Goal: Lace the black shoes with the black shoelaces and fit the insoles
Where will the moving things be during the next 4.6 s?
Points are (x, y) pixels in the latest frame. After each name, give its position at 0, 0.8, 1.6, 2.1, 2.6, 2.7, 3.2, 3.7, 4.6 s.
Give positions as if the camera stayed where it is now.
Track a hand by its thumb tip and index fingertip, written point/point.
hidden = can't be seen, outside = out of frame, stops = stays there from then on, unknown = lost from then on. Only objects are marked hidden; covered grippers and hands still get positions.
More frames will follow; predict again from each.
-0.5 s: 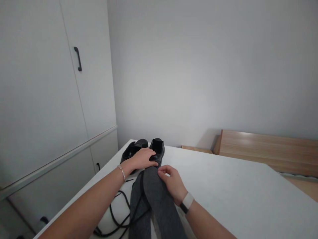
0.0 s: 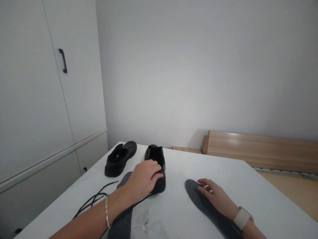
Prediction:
black leather shoe: (157, 166) (177, 202) (173, 209) (173, 215) (175, 219) (175, 218) (173, 214) (174, 219) (172, 212)
gray felt insole: (208, 208) (226, 197) (175, 200) outside (188, 222) (190, 227) hidden hidden hidden
left hand: (161, 174)/(157, 179) (207, 238)/outside (167, 208)/(175, 174) (167, 209)/(174, 173) (167, 209)/(174, 175) (167, 208)/(174, 175) (166, 210)/(174, 176) stops
right hand: (199, 187)/(197, 184) (230, 209)/(224, 205) (184, 208)/(182, 209) (174, 202)/(174, 202) (177, 204)/(173, 199) (182, 216)/(173, 202) (176, 209)/(174, 208) (177, 215)/(174, 213) (173, 221)/(163, 203)

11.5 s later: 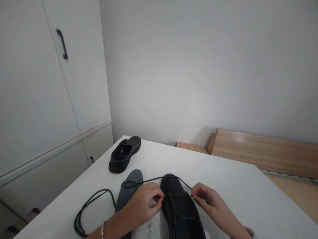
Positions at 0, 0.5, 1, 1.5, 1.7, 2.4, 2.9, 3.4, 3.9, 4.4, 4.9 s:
black leather shoe: (180, 208) (180, 208) (180, 208) (183, 212) (180, 214) outside outside outside outside outside (183, 231)
black shoelace: (156, 178) (156, 177) (156, 178) (157, 178) (155, 179) (176, 183) (179, 192) (154, 206) (191, 173) (217, 183) hidden
left hand: (160, 198)/(165, 202) (161, 197)/(166, 201) (164, 195)/(172, 191) (172, 202)/(173, 196) (161, 205)/(171, 198) (169, 197)/(174, 202) (177, 191)/(181, 191) (167, 180)/(166, 174) (181, 158)/(183, 154) (183, 183)/(189, 202) (200, 229)/(193, 209)
right hand: (192, 193)/(193, 199) (191, 194)/(193, 199) (190, 194)/(192, 200) (190, 195)/(185, 198) (186, 204)/(181, 194) (185, 198)/(182, 200) (181, 196)/(180, 190) (186, 197)/(186, 195) (200, 193)/(197, 198) unknown

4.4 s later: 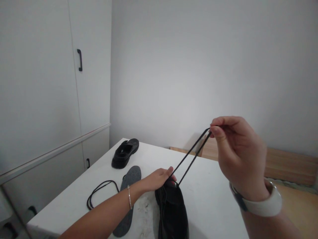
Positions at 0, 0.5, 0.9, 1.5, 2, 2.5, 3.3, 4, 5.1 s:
black shoelace: (191, 160) (188, 156) (192, 156) (180, 179) (177, 184) (177, 186) (175, 186) (176, 186) (173, 187)
left hand: (173, 168)/(177, 184) (184, 199)/(180, 189) (188, 154)/(185, 150) (156, 125)/(158, 123) (128, 151)/(128, 151) (157, 187)/(160, 190) (161, 188)/(165, 192) (167, 188)/(171, 190) (160, 189)/(164, 192)
right hand: (211, 127)/(211, 127) (201, 113)/(196, 113) (204, 113)/(204, 114) (240, 136)/(241, 142) (225, 186)/(223, 185) (184, 190)/(182, 194) (181, 192)/(177, 188) (183, 190)/(175, 190) (184, 192)/(178, 194)

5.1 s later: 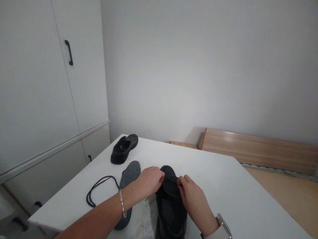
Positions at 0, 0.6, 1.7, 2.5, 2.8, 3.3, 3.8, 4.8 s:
black shoelace: (172, 181) (178, 178) (170, 181) (172, 182) (172, 183) (183, 197) (186, 177) (210, 170)
left hand: (159, 182)/(162, 186) (167, 148)/(168, 152) (163, 177)/(163, 175) (168, 197)/(165, 208) (162, 203)/(158, 210) (162, 158)/(162, 165) (196, 170)/(192, 181) (213, 176)/(210, 183)
right hand: (183, 185)/(177, 187) (182, 170)/(180, 175) (177, 180)/(173, 182) (180, 204)/(190, 215) (186, 210)/(196, 217) (199, 168)/(198, 169) (187, 156)/(183, 157) (178, 159)/(176, 158)

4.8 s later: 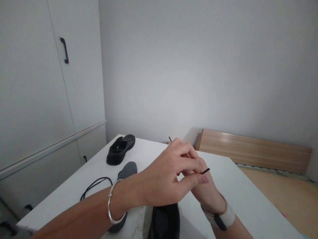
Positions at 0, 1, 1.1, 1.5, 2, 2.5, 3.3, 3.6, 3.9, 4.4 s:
black leather shoe: (165, 212) (165, 212) (165, 212) (165, 212) (165, 199) (166, 204) (167, 208) stops
black shoelace: (204, 172) (171, 188) (172, 188) (173, 185) (167, 188) (169, 186) (177, 186) (175, 183) (175, 178) (176, 179)
left hand: (206, 177)/(204, 185) (152, 185)/(154, 191) (153, 189)/(155, 195) (155, 189)/(157, 194) (162, 200)/(165, 191) (160, 192)/(163, 195) (180, 175)/(179, 176) (180, 179)/(178, 180) (180, 181)/(178, 181) (180, 182)/(181, 182)
right hand: (173, 160)/(171, 160) (182, 194)/(180, 200) (179, 194)/(179, 202) (179, 195)/(176, 199) (173, 202)/(168, 190) (177, 195)/(168, 195) (178, 172)/(177, 176) (176, 170)/(170, 167) (171, 183)/(162, 182) (171, 183)/(161, 181)

